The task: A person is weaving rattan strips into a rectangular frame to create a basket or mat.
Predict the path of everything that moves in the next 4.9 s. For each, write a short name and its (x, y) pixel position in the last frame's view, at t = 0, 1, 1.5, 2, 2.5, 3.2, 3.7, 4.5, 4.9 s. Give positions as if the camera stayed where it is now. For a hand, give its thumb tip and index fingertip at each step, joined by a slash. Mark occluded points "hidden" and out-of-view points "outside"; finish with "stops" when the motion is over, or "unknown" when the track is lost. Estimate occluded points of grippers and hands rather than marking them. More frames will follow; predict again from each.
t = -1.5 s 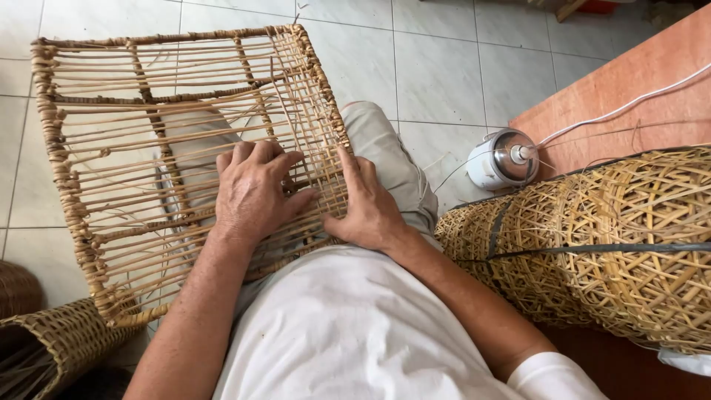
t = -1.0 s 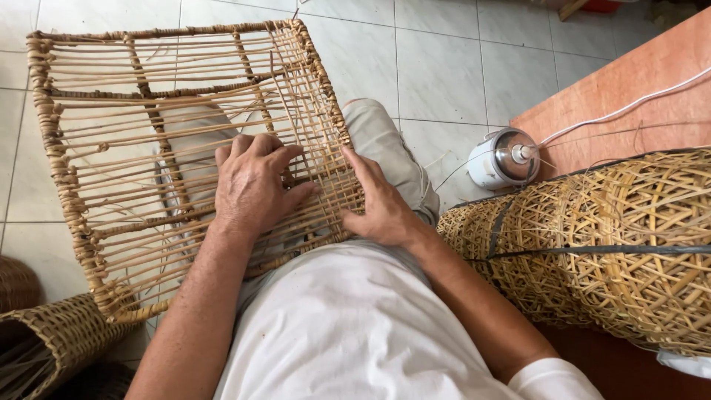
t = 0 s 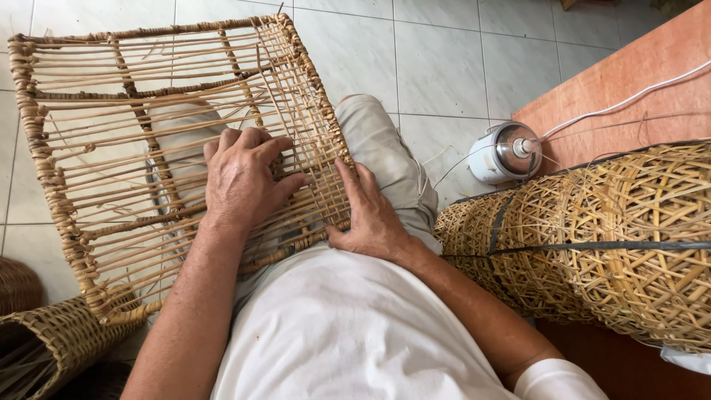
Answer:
rectangular rattan frame: (184, 154) (213, 148) (216, 112) (225, 136) (256, 146) (255, 152) (251, 151) stops
left hand: (310, 182)/(289, 144) (322, 183)/(304, 140) (320, 158)/(302, 117) (317, 162)/(300, 125) (349, 188)/(337, 152) (335, 221)/(330, 216) (335, 222)/(326, 224) stops
right hand: (330, 232)/(336, 156) (348, 190)/(352, 141) (354, 169)/(357, 120) (363, 188)/(357, 147) (378, 215)/(362, 183) (368, 212)/(350, 176) (368, 213)/(350, 176) (368, 205)/(348, 169) (366, 205)/(348, 169)

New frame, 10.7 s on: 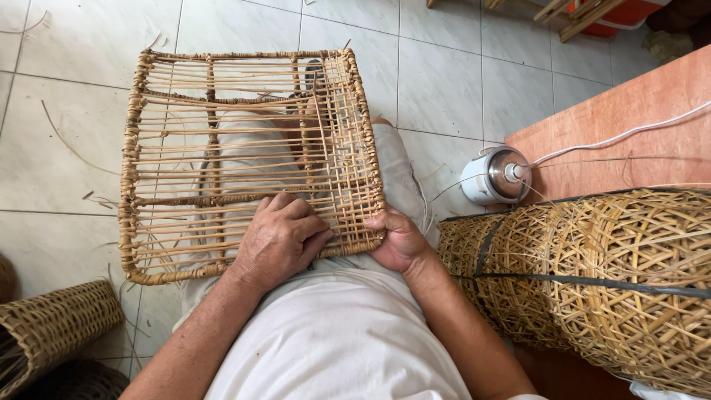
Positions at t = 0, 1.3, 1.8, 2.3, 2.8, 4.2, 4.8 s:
rectangular rattan frame: (250, 161) (252, 162) (254, 163) (254, 163) (257, 159) (310, 145) (301, 135)
left hand: (330, 232)/(323, 232) (331, 233)/(324, 232) (331, 234)/(325, 232) (331, 232)/(327, 229) (210, 118)/(128, 72) (362, 279)/(373, 231) (363, 287)/(375, 227)
right hand: (363, 222)/(348, 184) (364, 222)/(348, 184) (363, 222)/(347, 185) (363, 222)/(347, 185) (368, 226)/(349, 195) (421, 195)/(382, 166) (421, 199)/(378, 174)

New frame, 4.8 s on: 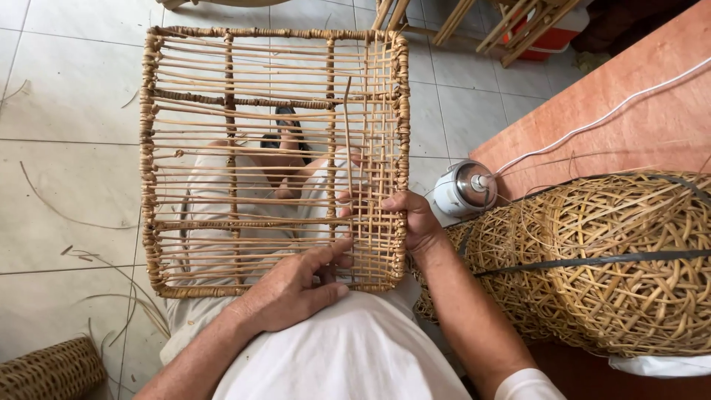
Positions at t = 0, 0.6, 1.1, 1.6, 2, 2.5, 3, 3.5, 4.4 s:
rectangular rattan frame: (276, 162) (268, 159) (273, 153) (269, 150) (273, 153) (281, 148) (294, 148) stops
thin rattan weaving strip: (349, 156) (349, 156) (349, 156) (354, 159) (355, 157) (356, 147) (338, 171) (325, 165) (324, 175)
left hand: (344, 291)/(349, 237) (346, 295)/(352, 238) (341, 302)/(358, 268) (348, 211)/(351, 206) (352, 211)/(350, 207) (347, 186)/(363, 177) (329, 154)/(337, 150) (293, 166)/(287, 160) (280, 195)/(278, 195)
right hand: (386, 206)/(348, 190) (388, 208)/(346, 198) (389, 219)/(353, 197) (382, 224)/(360, 194) (383, 218)/(365, 187) (384, 201)/(367, 184) (385, 212)/(365, 184) (386, 219)/(367, 184) (390, 225)/(366, 183)

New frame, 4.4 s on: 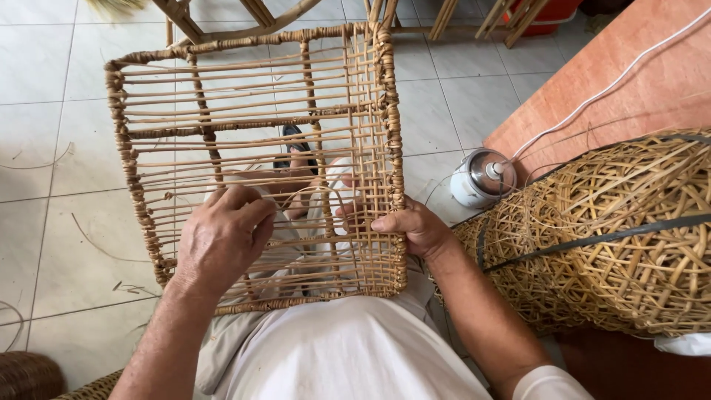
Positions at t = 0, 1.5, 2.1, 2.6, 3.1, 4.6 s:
rectangular rattan frame: (264, 171) (264, 167) (267, 171) (270, 169) (276, 173) (252, 185)
thin rattan weaving strip: (318, 189) (324, 182) (317, 191) (341, 181) (326, 178) (316, 191)
left hand: (273, 215)/(271, 214) (271, 207)/(277, 205) (270, 164)/(278, 171) (360, 113)/(367, 124) (297, 116)/(304, 123) (262, 208)/(272, 192)
right hand: (370, 230)/(344, 193) (368, 229)/(345, 191) (373, 232)/(347, 199) (373, 230)/(351, 209) (376, 237)/(342, 193) (372, 232)/(336, 187)

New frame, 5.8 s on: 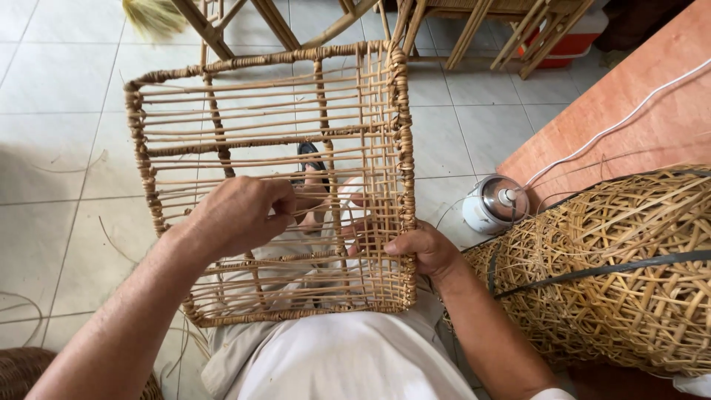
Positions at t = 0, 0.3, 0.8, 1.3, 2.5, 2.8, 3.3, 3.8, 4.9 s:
rectangular rattan frame: (282, 187) (289, 185) (291, 185) (294, 186) (286, 188) (289, 189) (276, 184) (265, 186) (275, 185)
thin rattan weaving strip: (336, 203) (340, 207) (338, 199) (349, 190) stops
left hand: (285, 220)/(282, 218) (286, 220)/(287, 212) (300, 161)/(319, 162) (340, 131)/(354, 134) (360, 239)/(361, 218) (359, 235)/(355, 214) (336, 206)/(334, 203) (346, 207)/(343, 204) (346, 208)/(343, 207)
right hand: (383, 250)/(352, 201) (383, 251)/(352, 206) (391, 258)/(355, 222) (383, 252)/(359, 227) (381, 248)/(358, 218) (383, 251)/(360, 225) (381, 252)/(359, 225) (380, 254)/(360, 229) (395, 248)/(379, 231)

